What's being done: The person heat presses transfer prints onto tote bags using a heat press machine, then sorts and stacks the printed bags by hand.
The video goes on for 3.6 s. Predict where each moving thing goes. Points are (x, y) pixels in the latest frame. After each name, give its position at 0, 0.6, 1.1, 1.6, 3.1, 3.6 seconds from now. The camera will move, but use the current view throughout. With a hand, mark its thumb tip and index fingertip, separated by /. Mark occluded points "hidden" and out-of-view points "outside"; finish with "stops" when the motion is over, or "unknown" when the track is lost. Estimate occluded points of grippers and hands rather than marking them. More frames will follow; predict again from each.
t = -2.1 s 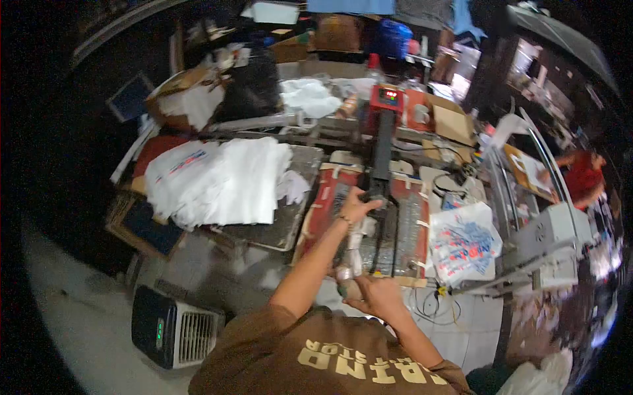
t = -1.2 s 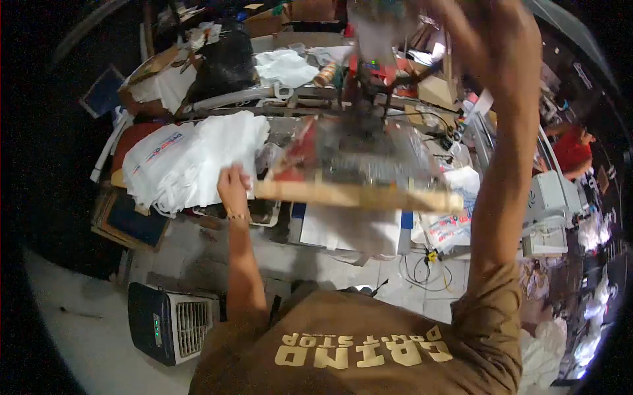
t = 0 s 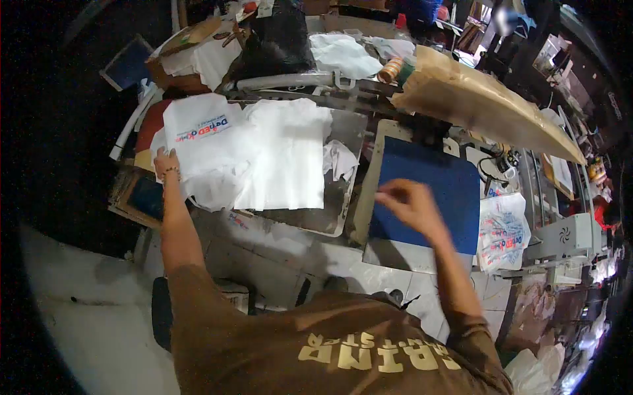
white tote bag: (287, 155) (282, 156) (395, 215) (426, 214) (436, 213) (436, 213)
clear logo transfer sheet: hidden hidden hidden hidden (521, 239) (437, 207)
left hand: (174, 148)/(166, 145) (280, 221)/(277, 219) (346, 202)/(345, 190) (416, 176)/(393, 158) (484, 235)/(475, 221) (412, 184)/(413, 176)
right hand: (378, 195)/(384, 190) (319, 162)/(323, 157) (437, 266)/(431, 255) (465, 286)/(435, 289) (503, 229)/(505, 228) (432, 227)/(444, 209)

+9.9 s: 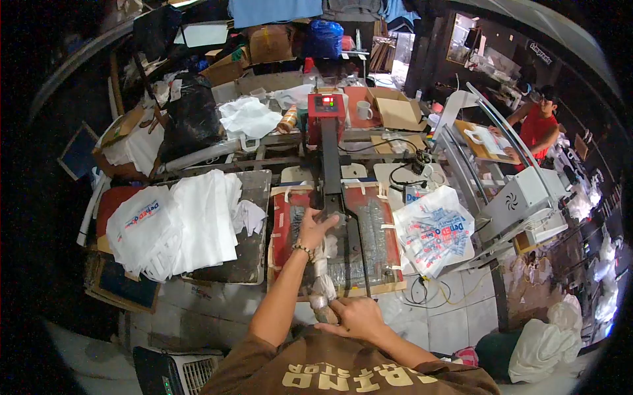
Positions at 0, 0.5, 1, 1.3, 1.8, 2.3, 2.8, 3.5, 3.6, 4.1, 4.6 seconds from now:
left hand: (339, 216)/(323, 210) (338, 215)/(324, 211) (337, 215)/(324, 211) (337, 215)/(323, 211) (312, 208)/(309, 210) (314, 213)/(302, 210) (310, 222)/(311, 205) (313, 220)/(312, 206) (313, 219)/(313, 206) (315, 215)/(302, 211) (314, 221)/(313, 206)

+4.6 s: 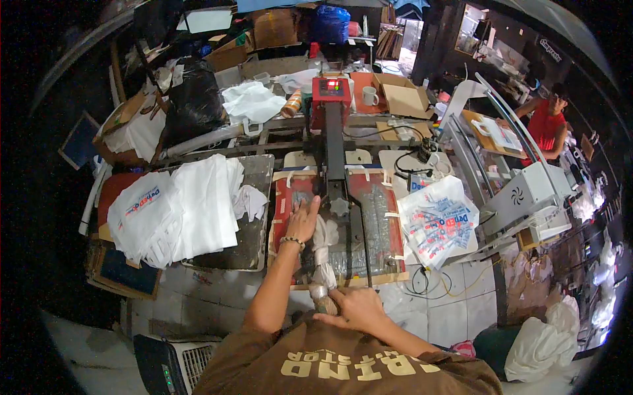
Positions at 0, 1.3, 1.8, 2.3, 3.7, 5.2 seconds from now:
red heat press upper platen with handle: (337, 226) hidden (334, 114) stops
white tote bag: hidden hidden (209, 195) (179, 213) stops
white tote bag: (207, 204) (207, 204) (211, 204) (214, 203) (344, 225) (341, 225)
clear logo transfer sheet: hidden (336, 215) (206, 192) (172, 209) stops

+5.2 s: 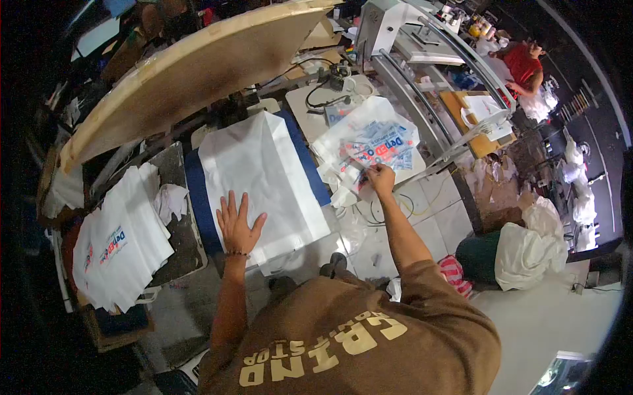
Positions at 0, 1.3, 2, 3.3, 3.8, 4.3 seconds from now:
red heat press upper platen with handle: (193, 79) (193, 79) (193, 79) hidden (239, 188) (256, 202)
clear logo transfer sheet: (376, 150) (351, 169) (255, 176) (253, 176) hidden hidden
left hand: (264, 213)/(245, 192) (296, 193)/(295, 189) (229, 179)/(218, 167) unknown
right hand: (368, 166)/(371, 167) (344, 179)/(340, 181) (285, 200)/(284, 181) unknown

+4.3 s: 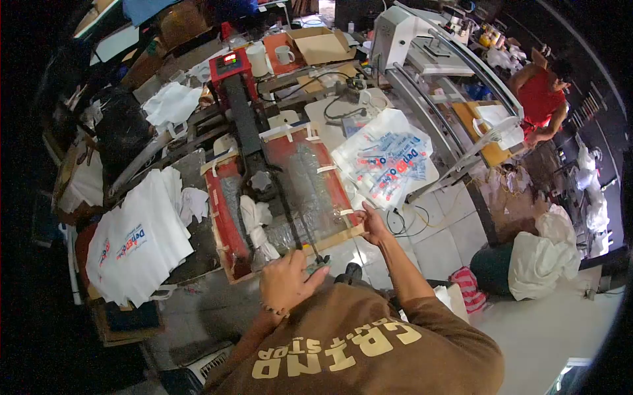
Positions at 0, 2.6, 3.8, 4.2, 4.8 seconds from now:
right hand: (363, 200)/(352, 211) (274, 282)/(267, 272) (274, 282)/(268, 274) (274, 282)/(266, 272) (274, 271)/(269, 252)

